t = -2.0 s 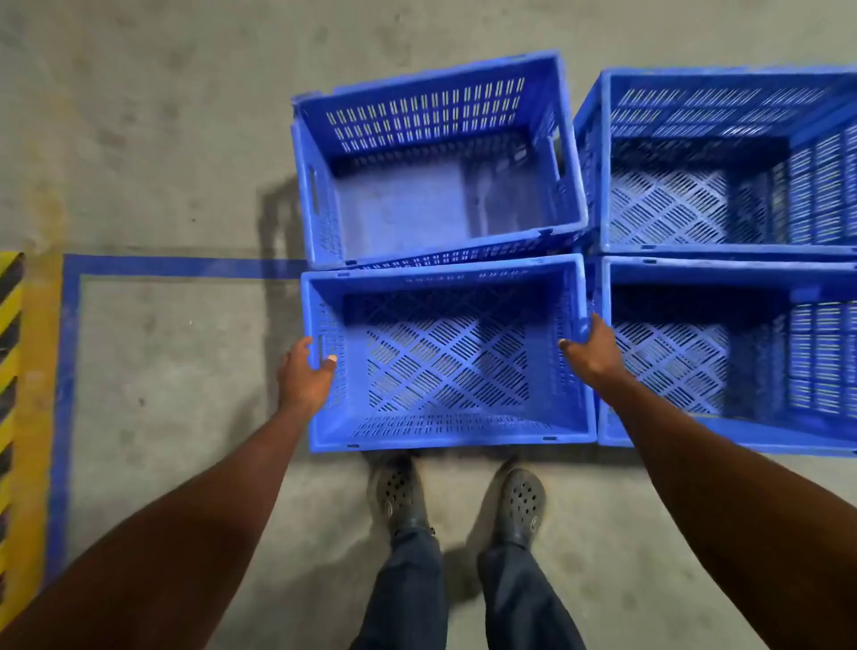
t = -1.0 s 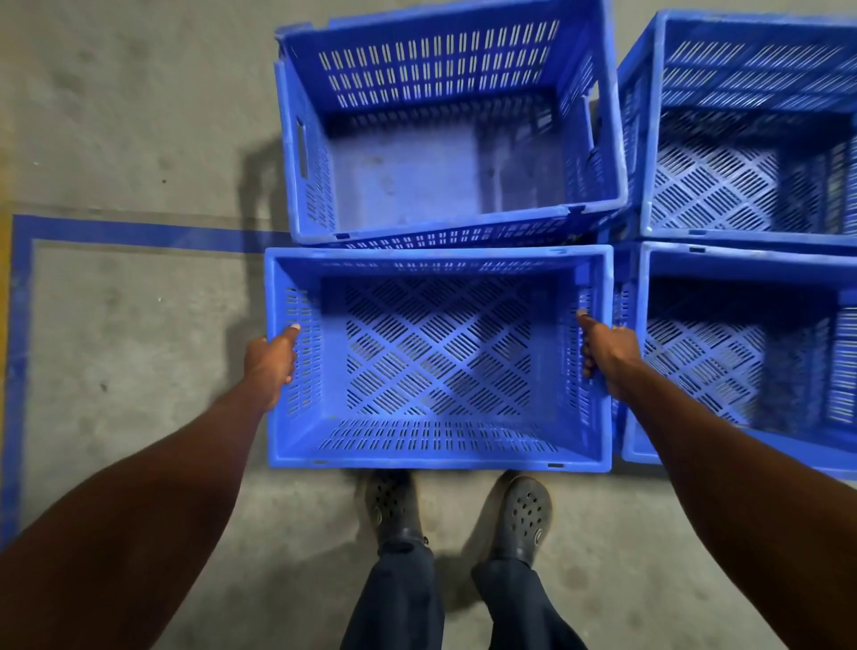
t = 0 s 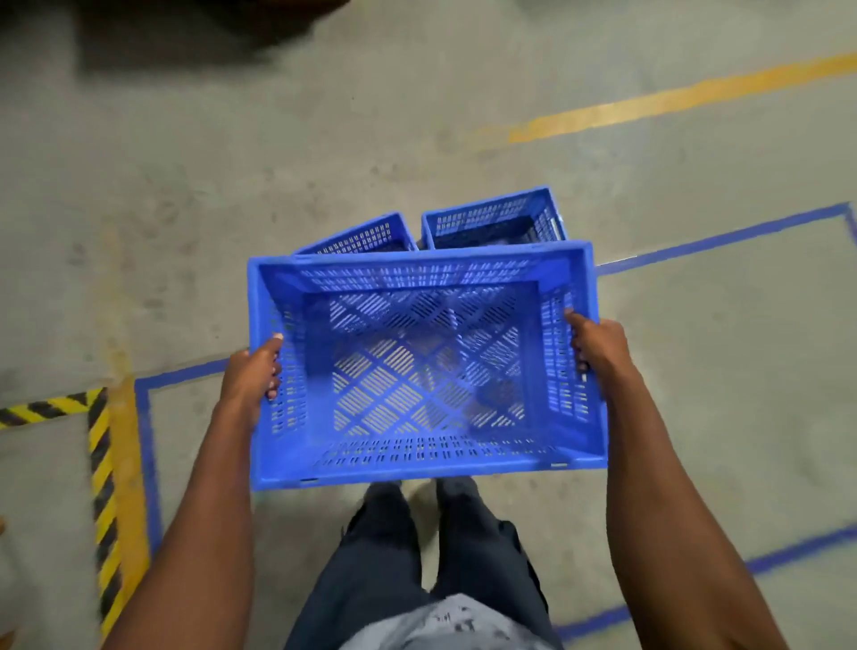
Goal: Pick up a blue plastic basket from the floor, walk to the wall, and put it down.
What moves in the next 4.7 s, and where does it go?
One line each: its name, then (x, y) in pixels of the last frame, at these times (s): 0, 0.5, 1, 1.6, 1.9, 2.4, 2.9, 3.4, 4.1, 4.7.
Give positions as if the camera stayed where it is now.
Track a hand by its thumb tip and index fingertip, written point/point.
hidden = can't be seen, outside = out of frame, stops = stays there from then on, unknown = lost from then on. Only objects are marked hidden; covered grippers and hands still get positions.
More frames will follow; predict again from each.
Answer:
blue basket with lattice bottom: (427, 365) (543, 478) outside outside outside outside outside outside outside outside
left hand: (281, 336)/(278, 355) (427, 322)/(406, 346) (780, 598)/(755, 608) outside outside outside outside outside outside outside
right hand: (566, 310)/(576, 331) (762, 564)/(755, 597) outside outside outside outside outside outside outside outside

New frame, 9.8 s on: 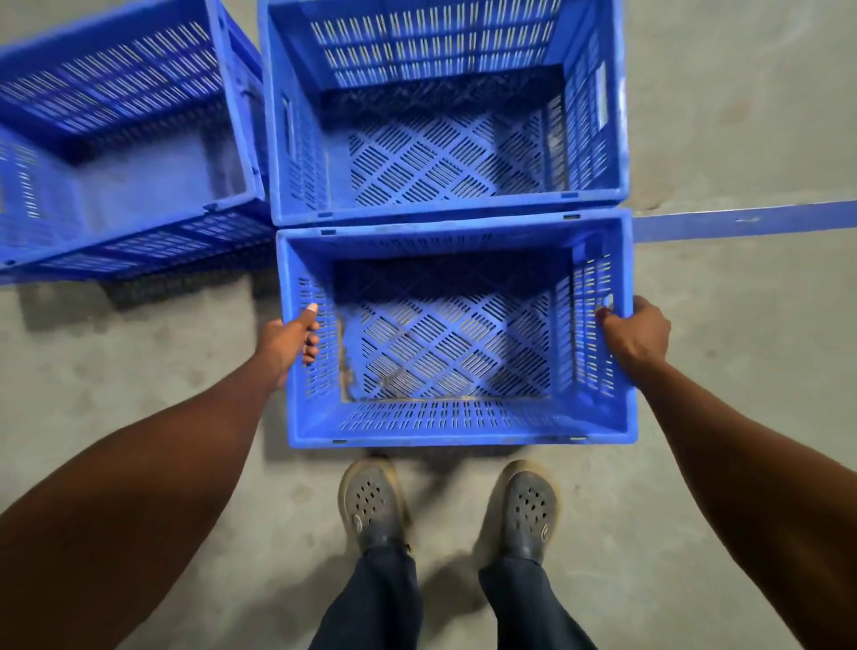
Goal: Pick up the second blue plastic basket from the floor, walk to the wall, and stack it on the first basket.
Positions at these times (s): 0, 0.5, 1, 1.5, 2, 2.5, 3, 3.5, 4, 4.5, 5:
blue basket with stained lattice bottom: (458, 331) (455, 330) (458, 342) (508, 528) hidden hidden hidden hidden hidden hidden hidden
left hand: (316, 307)/(314, 331) (314, 311)/(302, 333) (285, 321)/(274, 334) unknown
right hand: (604, 312)/(613, 312) (595, 295)/(613, 315) (629, 313)/(645, 334) unknown

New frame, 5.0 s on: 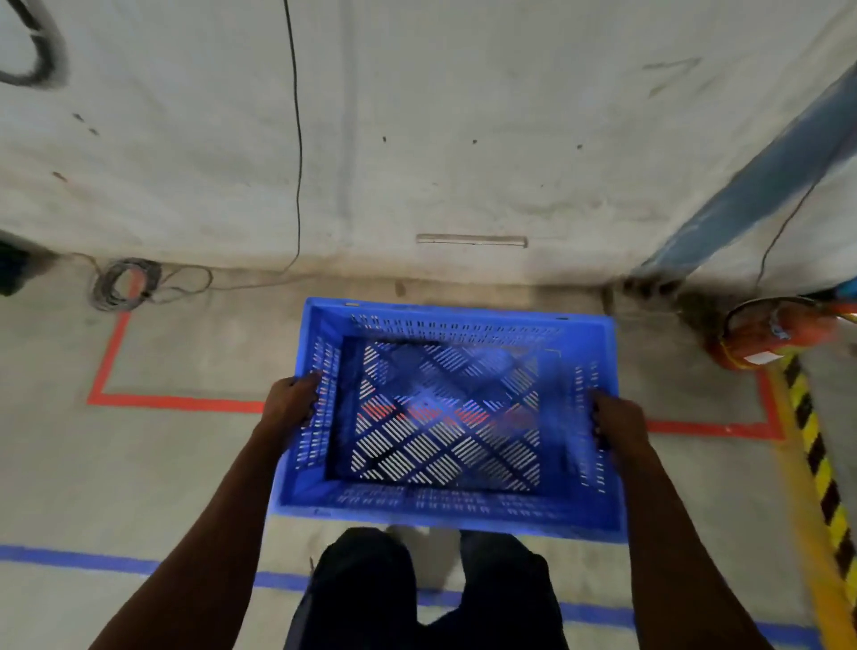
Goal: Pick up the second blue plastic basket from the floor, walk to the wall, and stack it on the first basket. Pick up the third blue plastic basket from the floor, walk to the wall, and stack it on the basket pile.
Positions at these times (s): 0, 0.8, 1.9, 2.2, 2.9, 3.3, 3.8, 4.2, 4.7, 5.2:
blue basket with stained lattice bottom: (451, 418) (448, 344) (445, 348) (445, 346) (458, 346) (458, 346) (458, 346) (458, 346) hidden hidden
left hand: (319, 373)/(312, 394) (377, 329)/(377, 334) (377, 336)/(375, 341) (377, 332)/(372, 336) (394, 318)/(402, 322) (395, 333)/(407, 337) (525, 362)/(530, 378) (685, 642)/outside outside outside
right hand: (591, 390)/(592, 419) (519, 331)/(518, 340) (512, 335)/(511, 346) (513, 344)/(513, 349) (537, 345)/(531, 348) (593, 366)/(581, 370) (660, 540)/(644, 536) outside outside outside

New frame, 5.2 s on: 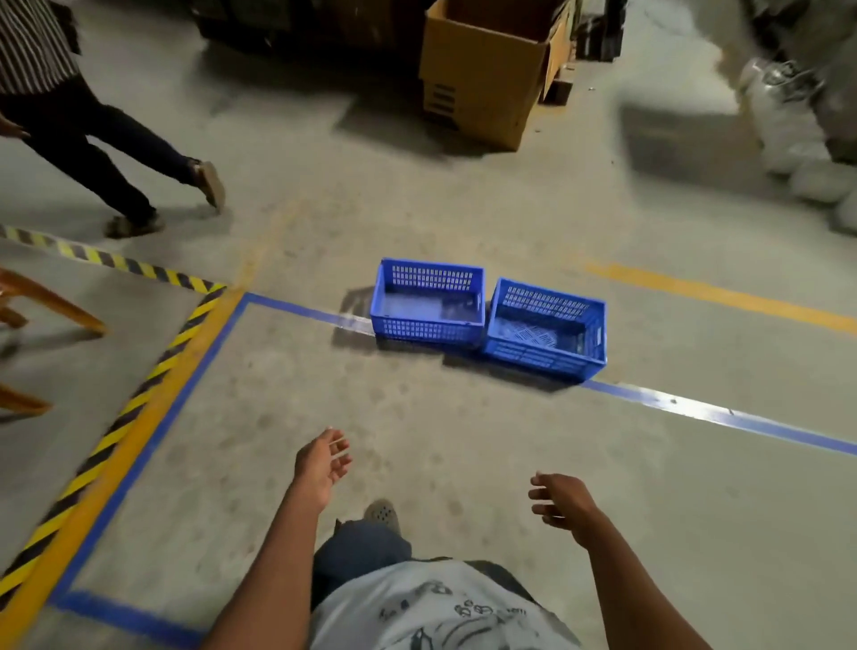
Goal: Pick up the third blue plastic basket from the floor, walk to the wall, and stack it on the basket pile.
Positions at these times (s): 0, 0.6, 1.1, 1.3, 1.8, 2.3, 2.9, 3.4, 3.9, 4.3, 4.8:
blue basket with solid bottom: (428, 303) (428, 303) (428, 303) (428, 303) (428, 303) (431, 302) (431, 302) (430, 267) (447, 211) (463, 193) (479, 219)
left hand: (335, 435)/(346, 440) (354, 323)/(361, 329) (383, 240)/(387, 247) (390, 244)/(393, 251) (391, 287)/(393, 286) (383, 285)/(380, 291) (382, 285)/(380, 284) (378, 240)/(374, 239) (372, 178)/(369, 176) (383, 147)/(380, 146) (433, 142)/(426, 142)
right hand: (537, 479)/(533, 492) (518, 341)/(508, 349) (495, 248)/(491, 253) (487, 257)/(484, 262) (479, 296)/(485, 300) (476, 296)/(477, 297) (477, 295)/(481, 296) (486, 262)/(492, 262) (520, 195)/(528, 198) (553, 176)/(558, 183) (573, 241)/(567, 251)

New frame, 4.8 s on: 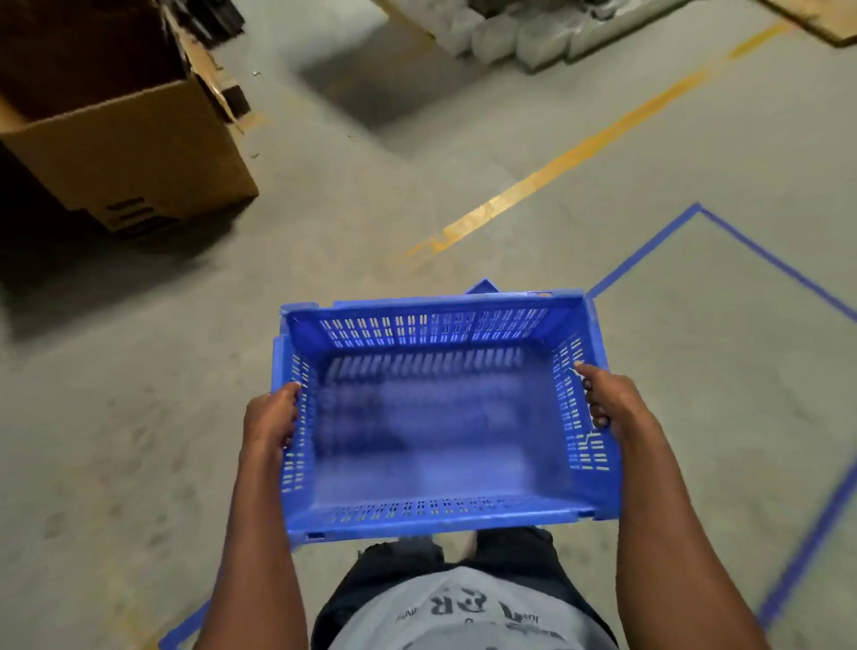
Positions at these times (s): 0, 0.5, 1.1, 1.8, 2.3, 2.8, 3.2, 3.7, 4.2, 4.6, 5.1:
blue basket with solid bottom: (445, 415) (642, 511) outside outside outside outside outside outside outside outside outside
left hand: (299, 388)/(297, 402) (527, 372)/(507, 390) outside outside outside outside outside outside outside outside outside
right hand: (575, 365)/(588, 386) (831, 586)/(835, 622) outside outside outside outside outside outside outside outside outside

